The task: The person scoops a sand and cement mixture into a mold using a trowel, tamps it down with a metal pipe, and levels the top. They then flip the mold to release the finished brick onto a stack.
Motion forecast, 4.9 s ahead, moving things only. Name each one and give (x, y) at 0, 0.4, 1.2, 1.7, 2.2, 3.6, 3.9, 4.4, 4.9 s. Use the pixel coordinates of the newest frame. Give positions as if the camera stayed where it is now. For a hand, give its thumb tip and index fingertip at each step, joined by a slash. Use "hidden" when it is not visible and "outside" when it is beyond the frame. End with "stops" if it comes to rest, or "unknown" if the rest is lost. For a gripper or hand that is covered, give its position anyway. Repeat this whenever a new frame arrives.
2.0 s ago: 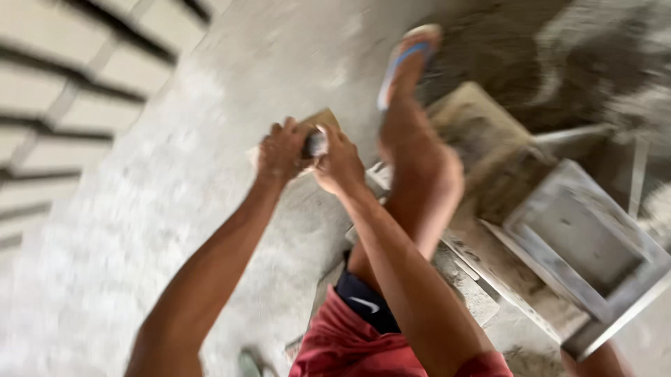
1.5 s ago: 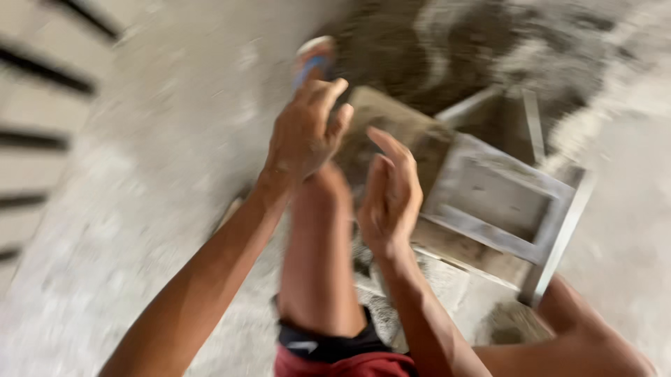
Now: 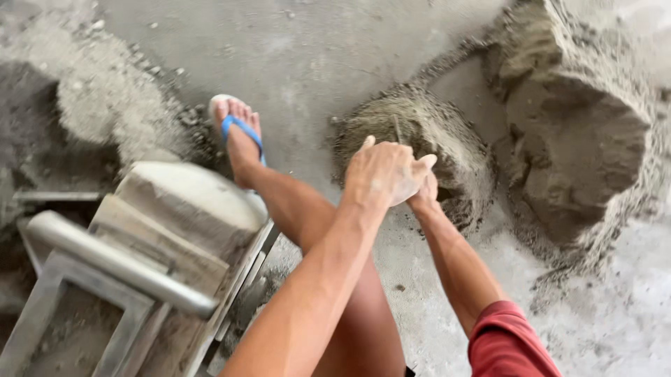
flat rectangular steel trowel: (398, 132) (491, 231) (436, 259) (437, 207) (377, 126) outside (55, 358) (24, 285) (39, 339)
left hand: (428, 164)/(405, 177) (505, 172)/(474, 166) (488, 175)/(461, 168) (474, 157)/(451, 152) (237, 199)/(235, 164) outside outside outside outside
right hand: (404, 175)/(411, 169) (495, 247)/(505, 241) (437, 271)/(446, 270) (433, 221)/(439, 215) (384, 175)/(398, 161) outside/(46, 370) (63, 365)/(63, 315) (46, 293)/(49, 273) (63, 354)/(75, 328)

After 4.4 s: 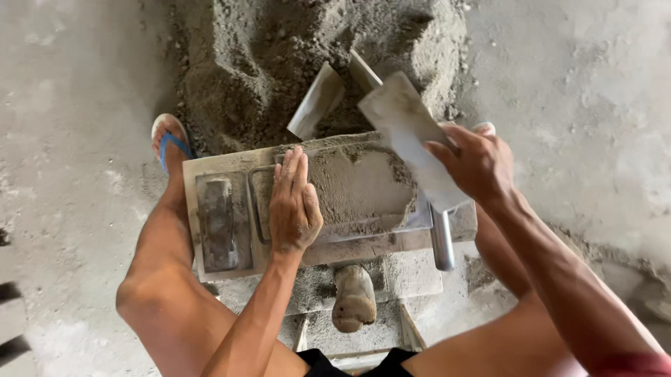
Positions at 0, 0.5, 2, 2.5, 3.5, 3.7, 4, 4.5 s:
flat rectangular steel trowel: (414, 141) (387, 176) (562, 303) hidden hidden hidden hidden hidden
left hand: (312, 194)/(308, 163) (308, 196)/(306, 165) (642, 263)/(612, 249) (256, 213)/(264, 196) (180, 308)/(166, 302) (140, 290)/(124, 281) (122, 237)/(125, 231) (240, 214)/(213, 226)
right hand: (426, 161)/(435, 152) (394, 202)/(412, 195) (592, 316)/(598, 297) (313, 234)/(321, 236) (146, 324)/(137, 315) (91, 298)/(76, 292) (157, 231)/(184, 230) (265, 236)/(256, 221)

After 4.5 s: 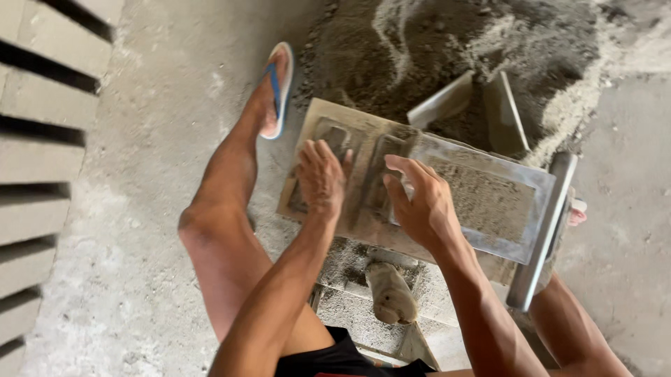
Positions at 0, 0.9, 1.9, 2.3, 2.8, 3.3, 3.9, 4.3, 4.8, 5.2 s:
metal press lid with raised grip: (323, 168) (487, 197) (483, 202) (470, 190) (476, 197) (462, 196) (473, 198) (468, 194) stops
metal pipe: (543, 230) (554, 224) (588, 245) (527, 236) (502, 253) (523, 239) (487, 256) (504, 258) (570, 260) (546, 249)
left hand: (352, 157)/(323, 156) (511, 231)/(514, 197) (503, 240)/(513, 183) (458, 238)/(471, 174) (455, 234)/(469, 175) (456, 238)/(466, 176) (459, 236)/(468, 176) (471, 238)/(485, 182) (589, 216)/(568, 187) (588, 216)/(580, 218)
right hand: (398, 186)/(394, 169) (572, 269)/(556, 260) (600, 248)/(568, 264) (530, 241)/(508, 257) (516, 222)/(492, 245) (530, 230)/(505, 250) (492, 240)/(478, 261) (518, 250)/(498, 268) (598, 268)/(567, 274) (607, 259)/(594, 258)

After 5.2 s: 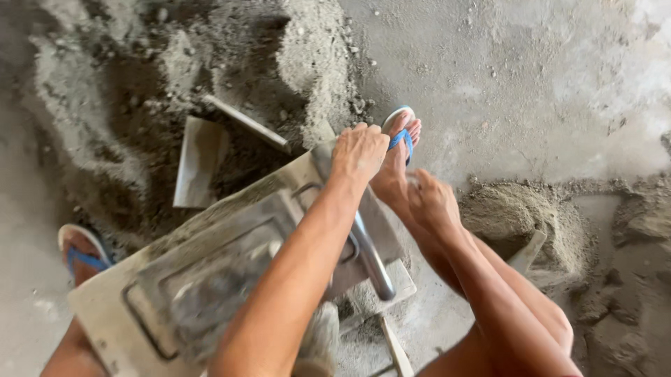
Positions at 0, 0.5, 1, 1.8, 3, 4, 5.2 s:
metal brick mold with side handles: (222, 274) (222, 274) (222, 274) (222, 274) (253, 298) (319, 367) (300, 347)
metal press lid with raised grip: (222, 281) (222, 281) (222, 281) (222, 281) (255, 300) outside outside
left hand: (379, 152)/(379, 157) (385, 134)/(383, 139) (377, 125)/(378, 133) (338, 169)/(339, 166) (138, 349)/(173, 345) outside outside
right hand: (412, 188)/(410, 189) (396, 135)/(395, 135) (391, 134)/(395, 138) (400, 203)/(397, 197) (283, 210)/(282, 207) (408, 310)/(405, 312) outside

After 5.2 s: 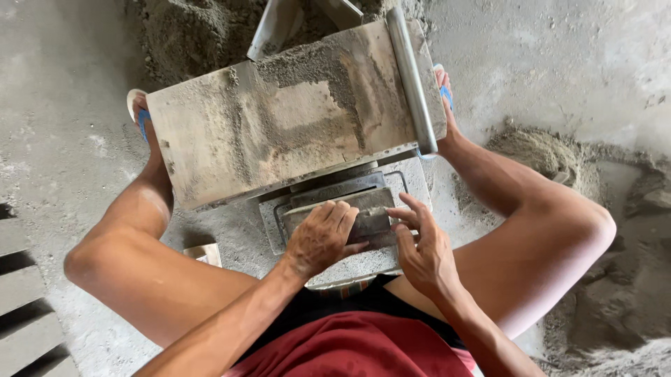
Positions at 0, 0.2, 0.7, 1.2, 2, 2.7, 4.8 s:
metal press lid with raised grip: (346, 218) (313, 193) (169, 134) (189, 153) stops
fresh cement brick: hidden (339, 223) (339, 223) (339, 223) (330, 174) hidden hidden
left hand: (371, 251)/(353, 214) (320, 222)/(295, 191) (180, 125)/(151, 134) (223, 164)/(247, 183) (233, 153)/(273, 158) unknown
right hand: (405, 232)/(401, 196) (359, 190)/(346, 164) (235, 164)/(218, 154) (341, 129)/(334, 118) (394, 137)/(375, 153) unknown

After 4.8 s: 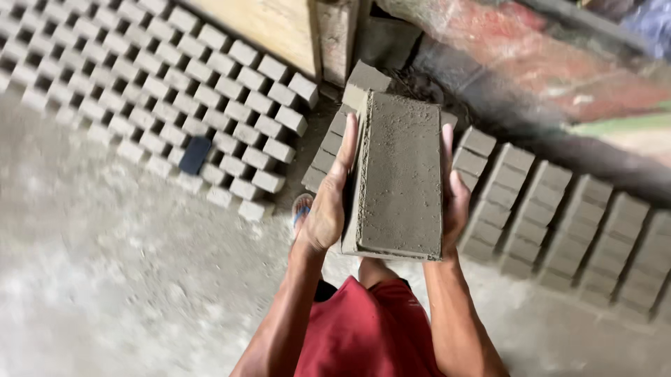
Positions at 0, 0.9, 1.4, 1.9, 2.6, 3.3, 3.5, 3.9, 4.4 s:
fresh cement brick: (398, 175) (349, 109) (353, 112) (353, 114) (355, 93) hidden hidden hidden hidden
black rectangular base plate: (388, 257) (341, 139) (347, 138) (346, 141) (324, 184) outside outside outside outside
left hand: (341, 175)/(354, 130) (331, 104)/(337, 99) (335, 99)/(339, 97) (328, 97)/(332, 96) (316, 156)/(325, 157) outside outside outside outside
right hand: (452, 185)/(446, 136) (367, 117)/(368, 111) (376, 125)/(373, 121) (378, 140)/(373, 136) (361, 180)/(366, 180) outside outside outside outside

